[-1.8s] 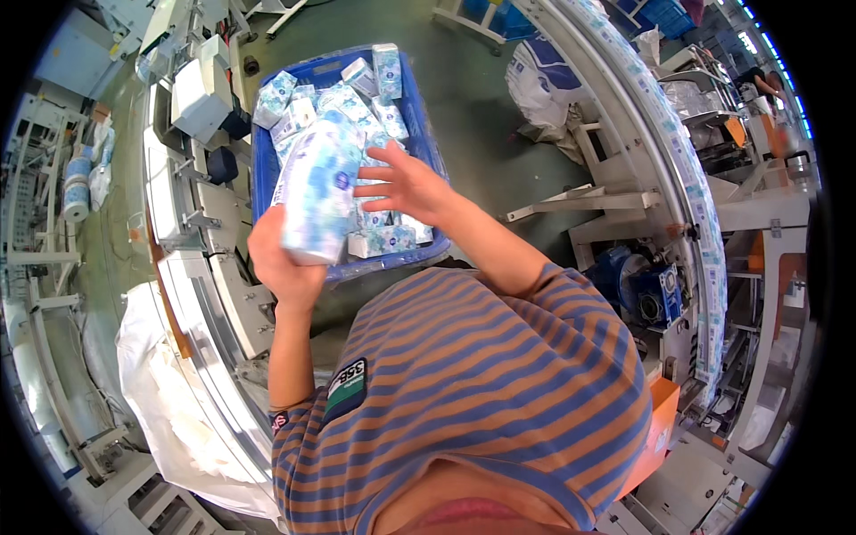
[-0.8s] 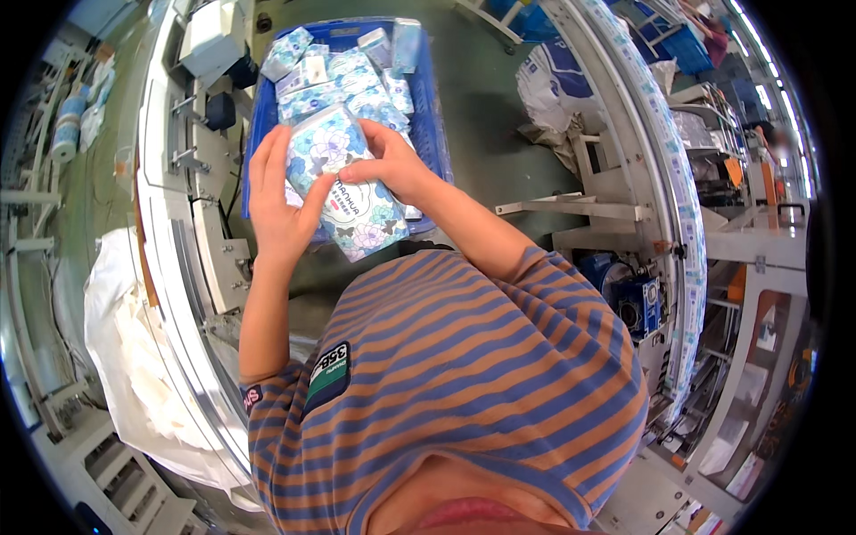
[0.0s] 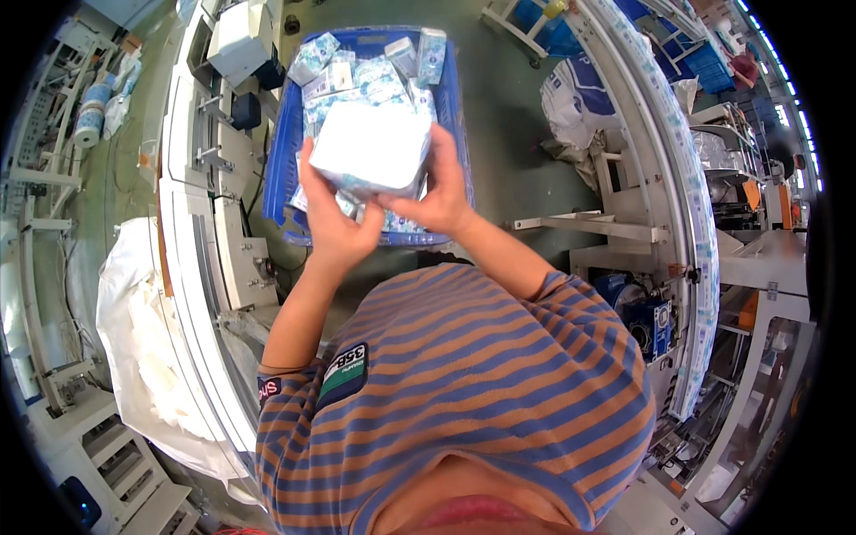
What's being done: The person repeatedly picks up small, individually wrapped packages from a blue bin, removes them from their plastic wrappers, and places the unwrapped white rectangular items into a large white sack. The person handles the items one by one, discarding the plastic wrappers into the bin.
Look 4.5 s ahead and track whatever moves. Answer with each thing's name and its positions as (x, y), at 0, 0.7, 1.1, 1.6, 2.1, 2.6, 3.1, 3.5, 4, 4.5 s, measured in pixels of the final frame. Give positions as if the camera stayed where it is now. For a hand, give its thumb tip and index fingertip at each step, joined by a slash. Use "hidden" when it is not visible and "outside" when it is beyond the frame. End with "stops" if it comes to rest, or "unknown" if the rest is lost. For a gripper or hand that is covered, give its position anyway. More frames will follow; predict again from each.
white tissue stack in floral pack: (373, 150) (353, 215) (310, 171) (273, 198) (253, 248) (206, 350) hidden hidden hidden hidden
blue floral plastic wrapper: hidden (389, 220) (373, 108) (387, 131) hidden hidden hidden hidden hidden hidden
left hand: (371, 193)/(314, 142) (336, 181)/(328, 158) (305, 182)/(279, 167) (228, 231)/(234, 202) (243, 293)/(193, 265) (208, 375)/(222, 376) (256, 363)/(251, 357) (307, 230)/(268, 208) (301, 224)/(265, 198) (305, 204)/(299, 199)
right hand: (382, 200)/(415, 120) (361, 190)/(344, 163) (403, 125)/(394, 128) (335, 182)/(324, 133) (312, 232)/(287, 146) (336, 212)/(345, 199) (320, 220)/(329, 216) (319, 193)/(297, 179) (312, 216)/(296, 149) (326, 200)/(324, 128)

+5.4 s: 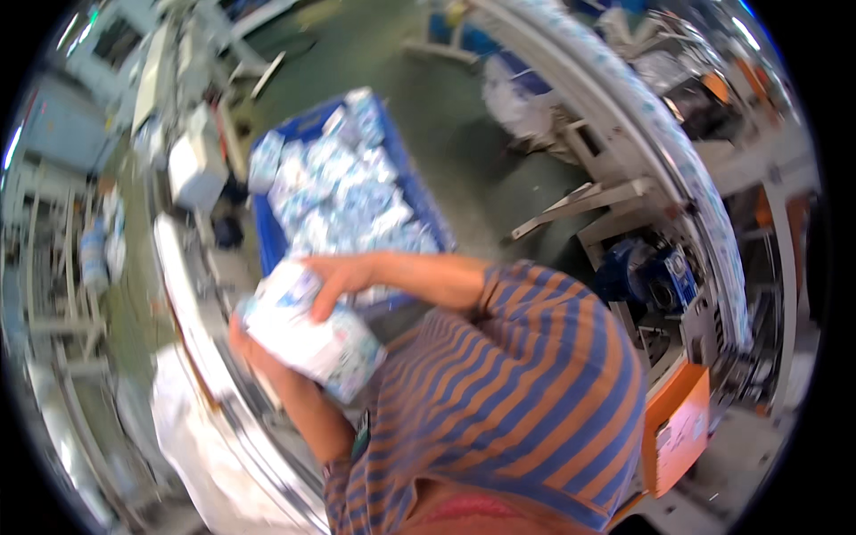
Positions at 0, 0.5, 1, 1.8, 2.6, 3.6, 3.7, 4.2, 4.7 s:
white tissue stack in floral pack: (310, 332) (304, 306) (343, 334) (295, 343) (284, 351) hidden hidden hidden hidden
white tissue stack in floral pack: hidden hidden hidden hidden hidden (336, 297) (342, 296) (307, 298) (300, 309)
blue floral plastic wrapper: hidden (340, 308) (310, 282) (342, 224) hidden hidden hidden hidden hidden
left hand: (258, 315)/(255, 292) (326, 328)/(281, 303) (352, 339)/(310, 332) (302, 369)/(280, 359) (303, 403)/(269, 377) (279, 481)/(275, 483) (304, 459)/(291, 460) (321, 346)/(280, 352) (285, 312)/(257, 300)
right hand: (321, 325)/(274, 304) (308, 285)/(290, 261) (311, 243)/(305, 257) (280, 268)/(279, 321) (300, 380)/(244, 290) (344, 289)/(332, 280) (347, 293)/(334, 288) (337, 295)/(312, 275) (301, 304)/(289, 271)

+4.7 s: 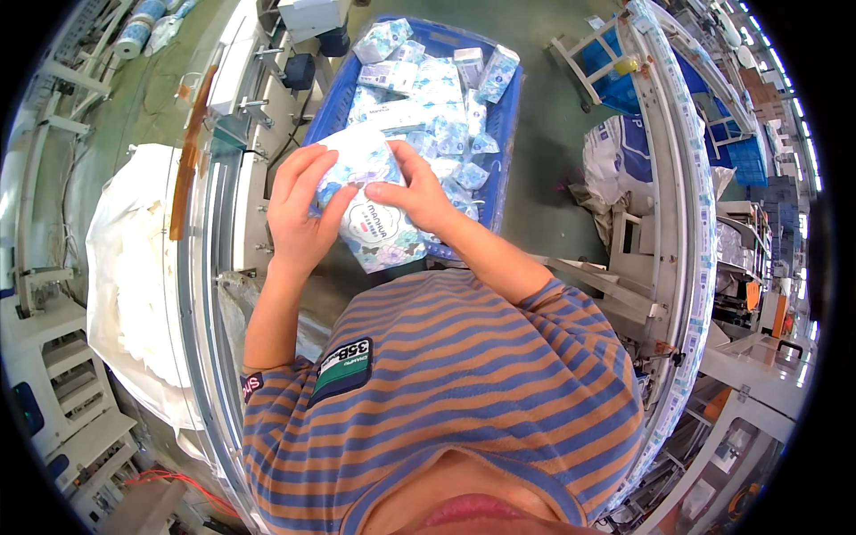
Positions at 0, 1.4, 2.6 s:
white tissue stack in floral pack: (366, 198) (339, 251) (84, 300)
blue floral plastic wrapper: hidden (360, 217) (421, 165)
left hand: (348, 190)/(333, 157) (316, 220)/(308, 191) (79, 333)/(76, 321)
right hand: (368, 193)/(372, 152) (358, 237)/(330, 188) (469, 136)/(467, 151)

